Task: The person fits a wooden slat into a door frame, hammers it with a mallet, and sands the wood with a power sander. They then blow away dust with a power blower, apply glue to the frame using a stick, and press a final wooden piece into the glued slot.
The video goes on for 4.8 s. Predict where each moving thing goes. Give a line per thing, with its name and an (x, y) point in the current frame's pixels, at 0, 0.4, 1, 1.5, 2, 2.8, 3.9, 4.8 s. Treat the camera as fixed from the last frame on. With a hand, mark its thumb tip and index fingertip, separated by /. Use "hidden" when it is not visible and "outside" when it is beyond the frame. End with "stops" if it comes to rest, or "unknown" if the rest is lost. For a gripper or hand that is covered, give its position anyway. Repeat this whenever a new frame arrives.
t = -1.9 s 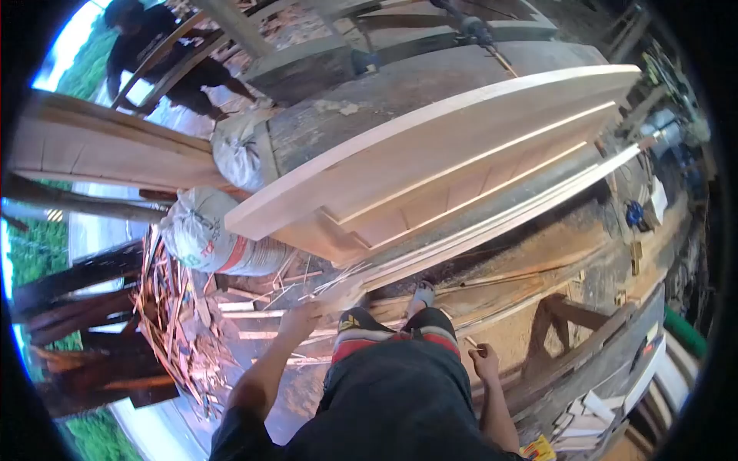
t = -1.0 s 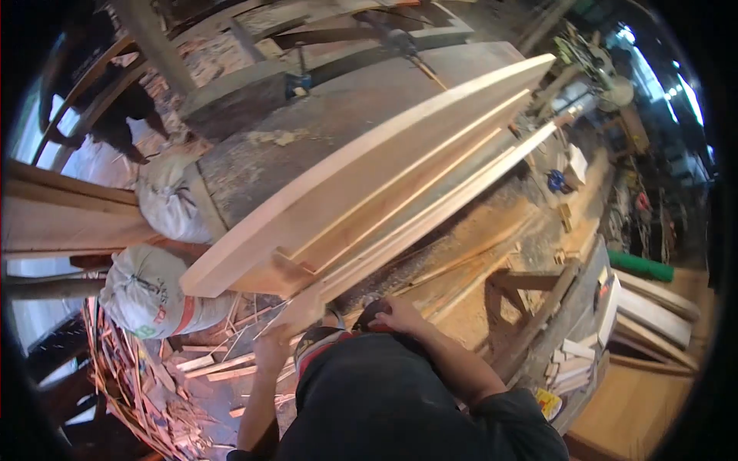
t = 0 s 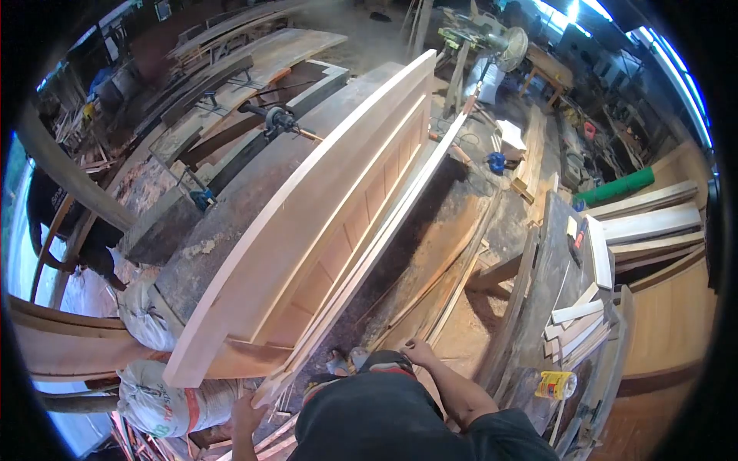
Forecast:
left hand: (268, 407)/(257, 395) (256, 390)/(251, 392) (293, 337)/(291, 333) (433, 228)/(430, 230) (487, 177)/(483, 177) (527, 144)/(525, 146) (638, 211)/(638, 213) (646, 224)/(642, 217)
right hand: (399, 351)/(408, 345) (402, 369)/(411, 364) (422, 349)/(427, 349) (474, 275)/(474, 280) (517, 205)/(517, 208) (568, 181)/(570, 183) (589, 204)/(588, 207) (598, 201)/(596, 205)

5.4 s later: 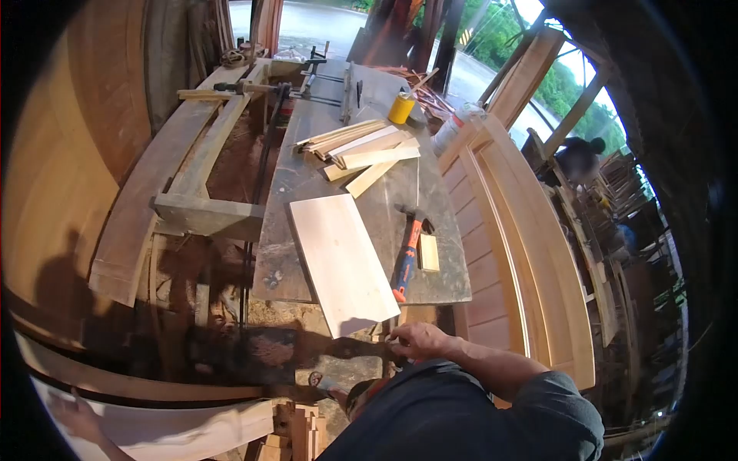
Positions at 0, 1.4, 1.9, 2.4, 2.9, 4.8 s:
long pale wooden plank: (156, 429) outside outside (470, 370) (554, 261) hidden
left hand: (81, 400)/(66, 404) outside outside (334, 349)/(322, 321) (570, 273)/(558, 266) unknown
right hand: (394, 348)/(394, 340) outside/(207, 460) outside (477, 385)/(469, 368) (584, 333)/(584, 318) unknown

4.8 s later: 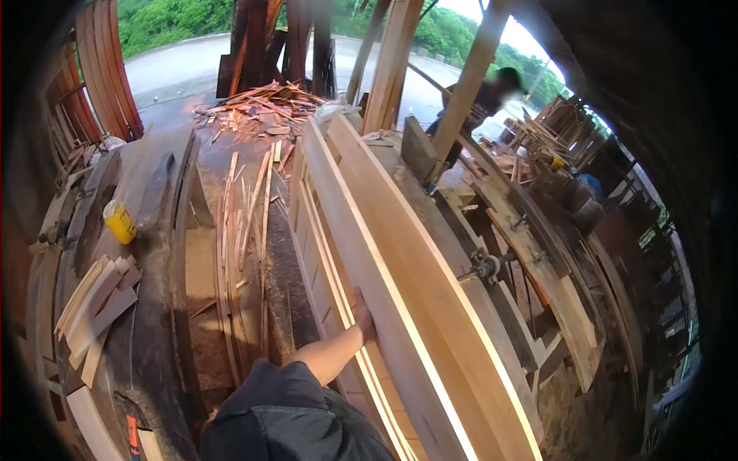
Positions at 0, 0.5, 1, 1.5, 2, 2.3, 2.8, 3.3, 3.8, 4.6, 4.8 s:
long pale wooden plank: hidden hidden (377, 297) (423, 395) (443, 451) (445, 448) (443, 449) (440, 450) (425, 447) outside outside

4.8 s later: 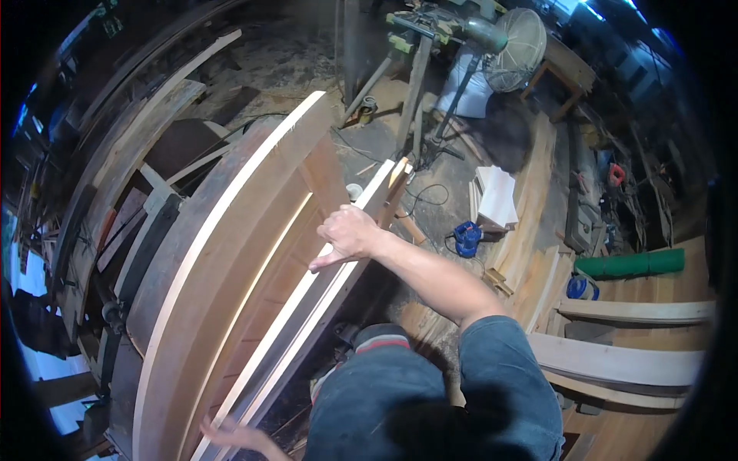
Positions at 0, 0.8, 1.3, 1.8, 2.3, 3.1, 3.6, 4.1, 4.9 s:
long pale wooden plank: (300, 300) (323, 266) (319, 270) (303, 302) (304, 304) (376, 215) (321, 348) (262, 399) (195, 448)
left hand: (226, 411)/(202, 421) (362, 224)/(340, 223) (358, 224)/(339, 227) (358, 228)/(340, 228) (363, 228)/(343, 229) (370, 169)/(359, 192) (392, 171)/(388, 177) (391, 434)/(391, 429) outside
right hand: (314, 269)/(338, 240) (388, 161)/(392, 165) (389, 157)/(393, 162) (336, 159)/(334, 157) (381, 111)/(368, 110) (500, 223)/(501, 223) (441, 167)/(430, 159) (347, 263)/(333, 241) (231, 378)/(230, 364)

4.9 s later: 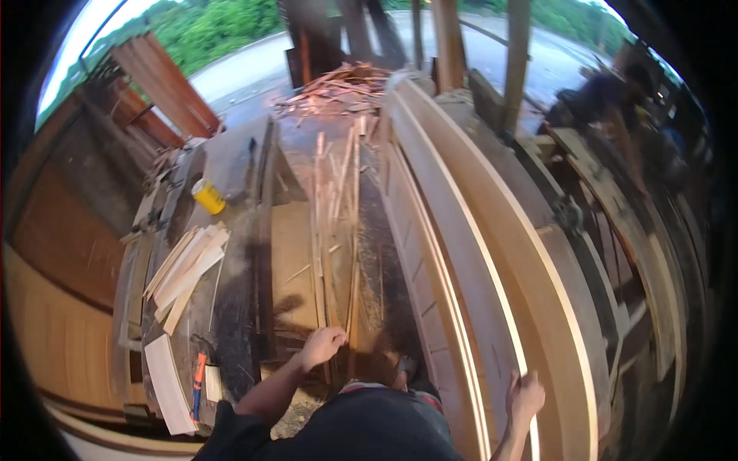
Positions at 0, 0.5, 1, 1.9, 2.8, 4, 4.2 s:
long pale wooden plank: (473, 254) (435, 201) (448, 224) (477, 280) (508, 388) (505, 441) (502, 439)
dark wooden club mallet: (250, 159) (250, 159) (250, 159) (520, 244) (572, 421) hidden outside
left hand: (344, 337)/(342, 341) (283, 214)/(277, 210) unknown
right hand: (515, 374)/(524, 383) (487, 330)/(497, 331) unknown

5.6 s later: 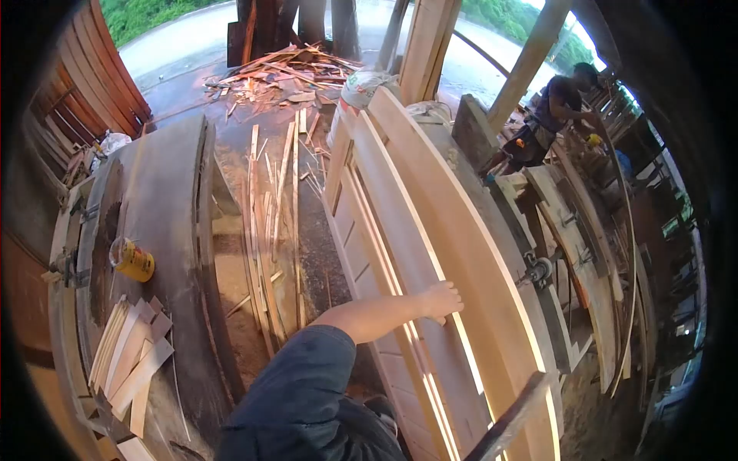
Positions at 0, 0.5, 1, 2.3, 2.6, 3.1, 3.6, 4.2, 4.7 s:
long pale wooden plank: hidden hidden (396, 195) (376, 152) (377, 162) (382, 178) (394, 212) (428, 327) (451, 388)
dark wooden club mallet: hidden hidden (475, 306) (395, 192) (472, 156) (397, 209) (415, 261) (584, 359) (511, 456)

